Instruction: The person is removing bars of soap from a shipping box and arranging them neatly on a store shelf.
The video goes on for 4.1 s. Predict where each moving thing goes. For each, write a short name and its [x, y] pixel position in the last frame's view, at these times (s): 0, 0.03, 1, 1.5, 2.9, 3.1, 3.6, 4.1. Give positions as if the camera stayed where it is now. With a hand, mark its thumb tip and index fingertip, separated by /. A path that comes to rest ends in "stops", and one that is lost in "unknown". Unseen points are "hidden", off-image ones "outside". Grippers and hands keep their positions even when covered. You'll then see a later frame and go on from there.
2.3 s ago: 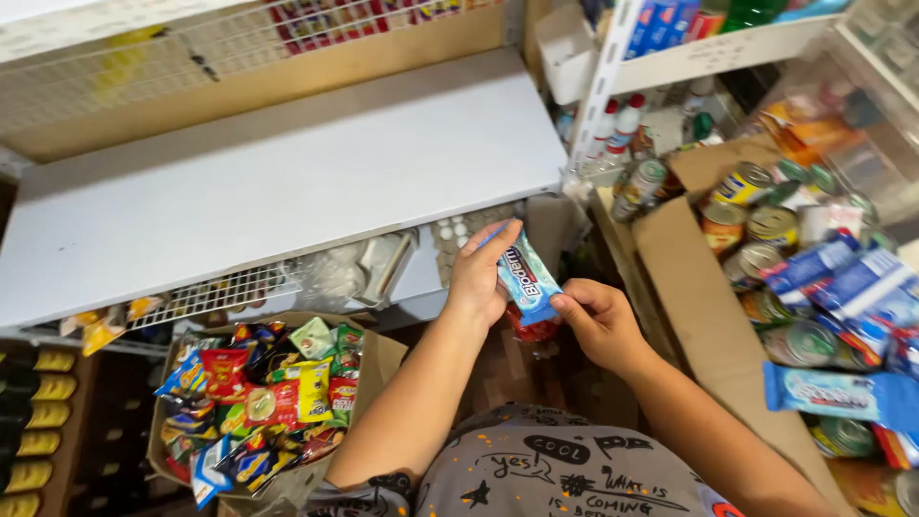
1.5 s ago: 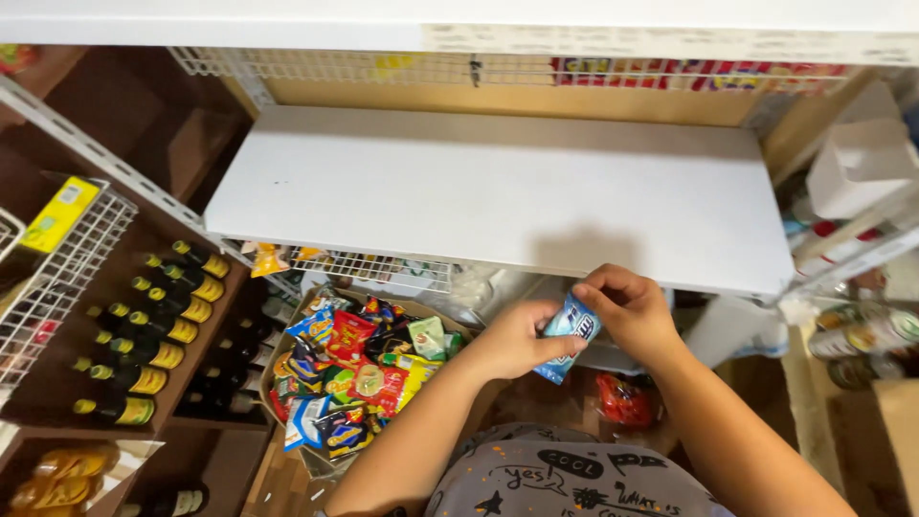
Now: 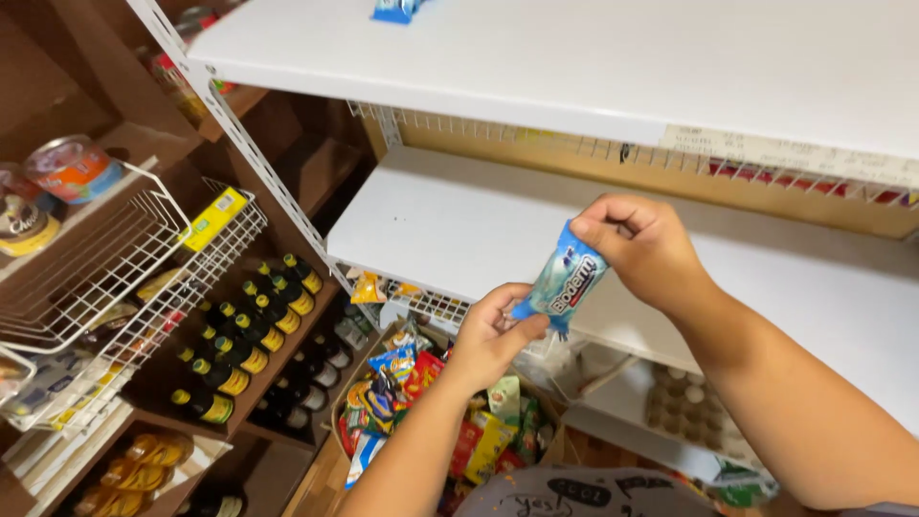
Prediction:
blue Bioderm soap packet: [566, 281] [560, 275] outside [327, 9] stops
left hand: [544, 323]/[542, 296] [538, 316]/[536, 290] [316, 87]/[301, 72] [319, 42]/[307, 40] [355, 73]/[326, 49] [351, 72]/[328, 42] [347, 76]/[335, 44] [336, 74]/[319, 34]
right hand: [578, 227]/[577, 234] [574, 221]/[569, 227] outside outside outside/[351, 8] outside/[353, 3] outside/[359, 3] outside

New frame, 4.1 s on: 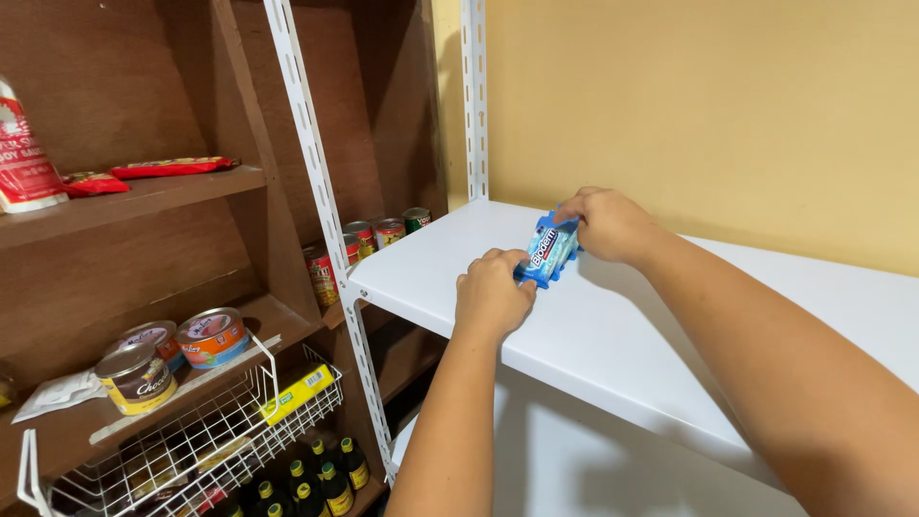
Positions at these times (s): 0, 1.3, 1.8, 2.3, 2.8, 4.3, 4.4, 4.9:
blue Bioderm soap packet: [546, 250] [581, 248] hidden hidden hidden hidden hidden hidden
left hand: [532, 287]/[526, 260] [884, 508]/[918, 499] outside unknown
right hand: [588, 225]/[559, 221] outside unknown

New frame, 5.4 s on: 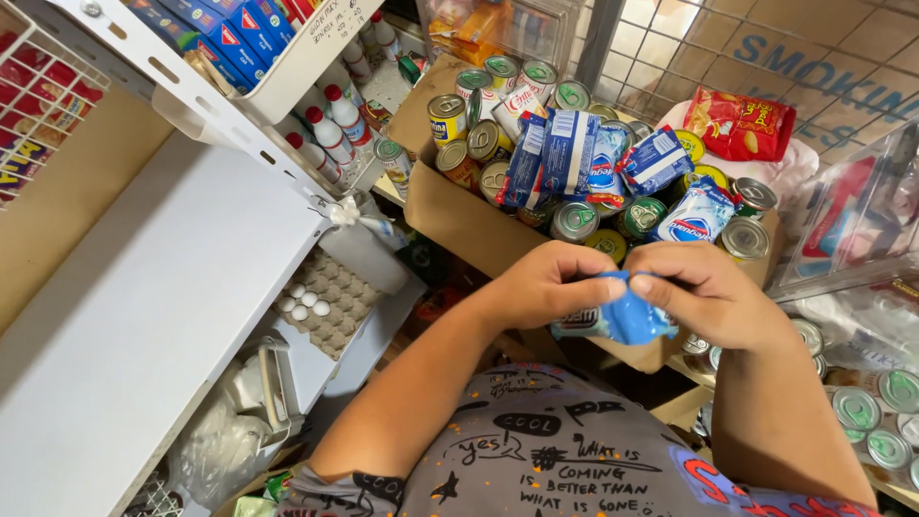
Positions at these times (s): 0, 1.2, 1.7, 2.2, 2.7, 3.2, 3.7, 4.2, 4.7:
blue Bioderm soap packet: [586, 317] [580, 314] [588, 303] [585, 303] [578, 313] [576, 316] [534, 327] [521, 322] [543, 314]
blue Bioderm soap packet: [653, 314] [641, 307] [637, 290] [632, 287] [641, 291] [642, 292] [625, 313] [613, 331] [618, 321]
left hand: [615, 295]/[618, 305] [608, 289]/[606, 303] [604, 276]/[600, 291] [599, 268]/[596, 286] [604, 278]/[607, 292] [603, 272]/[614, 280] [578, 354]/[568, 336] [567, 352]/[554, 339] [576, 322]/[579, 327]
right hand: [638, 284]/[638, 292] [628, 302]/[626, 298] [621, 290]/[623, 283] [615, 291]/[621, 281] [624, 297]/[629, 293] [624, 295]/[628, 286] [605, 342]/[606, 308] [586, 348]/[590, 348] [600, 325]/[593, 334]

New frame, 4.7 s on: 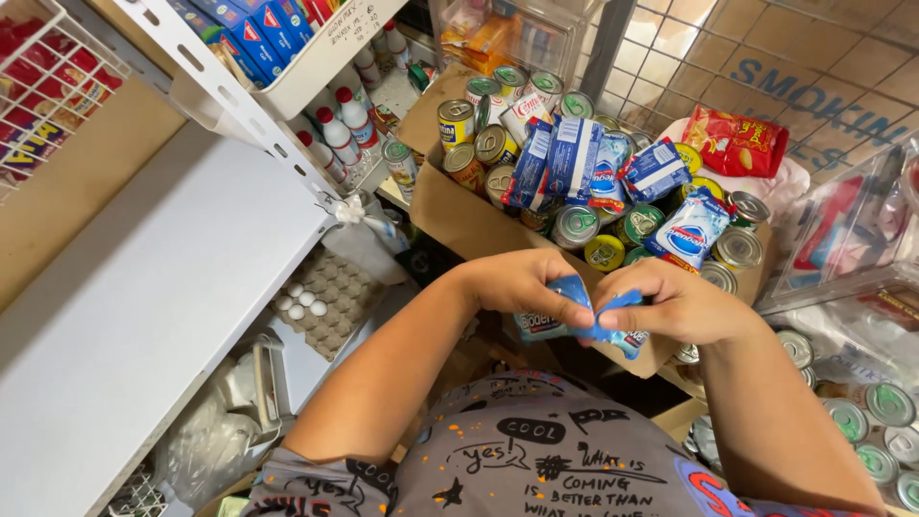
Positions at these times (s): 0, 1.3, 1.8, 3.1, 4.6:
blue Bioderm soap packet: [549, 316] [561, 286] [559, 281] [531, 263] [138, 492]
blue Bioderm soap packet: [623, 325] [698, 216] [650, 222] [625, 234] hidden
left hand: [581, 324]/[583, 330] [568, 253]/[582, 264] [568, 241]/[583, 252] [523, 223]/[529, 217] [106, 472]/[115, 451]
right hand: [604, 328]/[597, 337] [742, 177]/[729, 166] [667, 201]/[681, 199] [537, 286]/[534, 270] [121, 462]/[102, 451]

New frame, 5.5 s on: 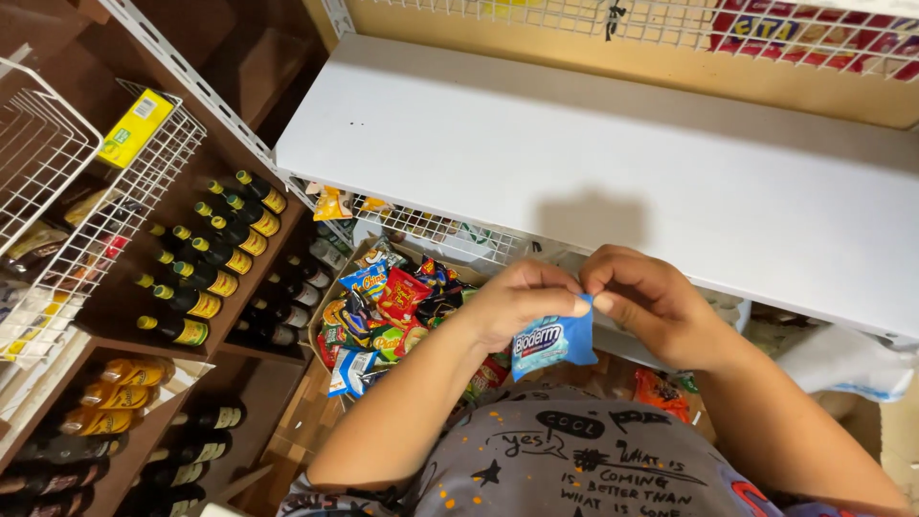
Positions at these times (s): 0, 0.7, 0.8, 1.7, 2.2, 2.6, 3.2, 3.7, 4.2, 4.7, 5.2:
blue Bioderm soap packet: [551, 339] [543, 292] [533, 279] [530, 271] [531, 184] outside outside outside outside outside outside
left hand: [578, 305]/[582, 306] [536, 251]/[542, 245] [522, 239]/[526, 232] [519, 231]/[528, 229] [529, 218]/[517, 162] [397, 62]/outside outside outside outside outside outside
right hand: [597, 302]/[592, 301] [590, 275]/[592, 275] [592, 260]/[589, 264] [618, 223]/[616, 219] [551, 201]/[544, 166] outside outside outside outside outside outside

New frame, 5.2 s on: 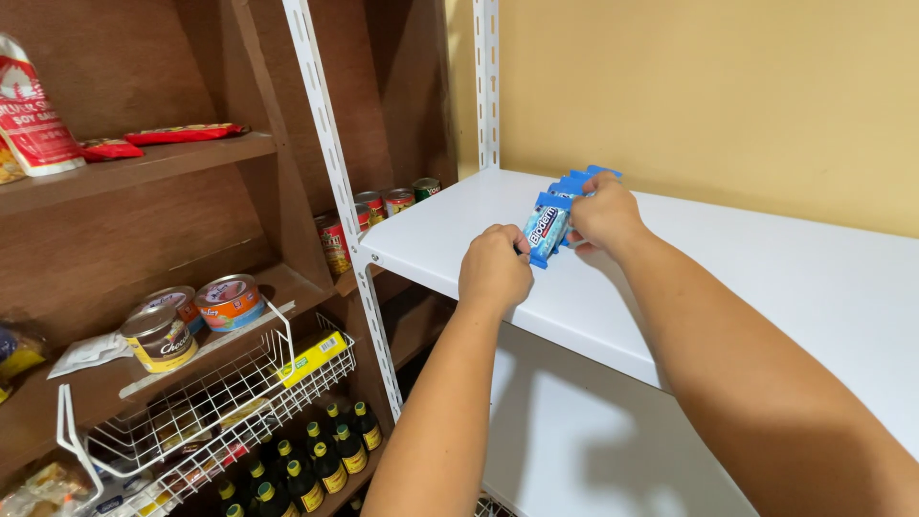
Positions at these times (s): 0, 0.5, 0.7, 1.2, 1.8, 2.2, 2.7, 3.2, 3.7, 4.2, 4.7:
left hand: [525, 259]/[525, 256] [521, 258]/[534, 251] [518, 256]/[533, 253] [515, 263]/[526, 252] [507, 251]/[517, 230] [652, 304]/[673, 279] outside outside unknown
right hand: [576, 209]/[584, 189] [574, 208]/[582, 187] [577, 206]/[583, 186] [579, 205]/[587, 189] [589, 222]/[601, 187] [749, 295]/[758, 264] outside unknown

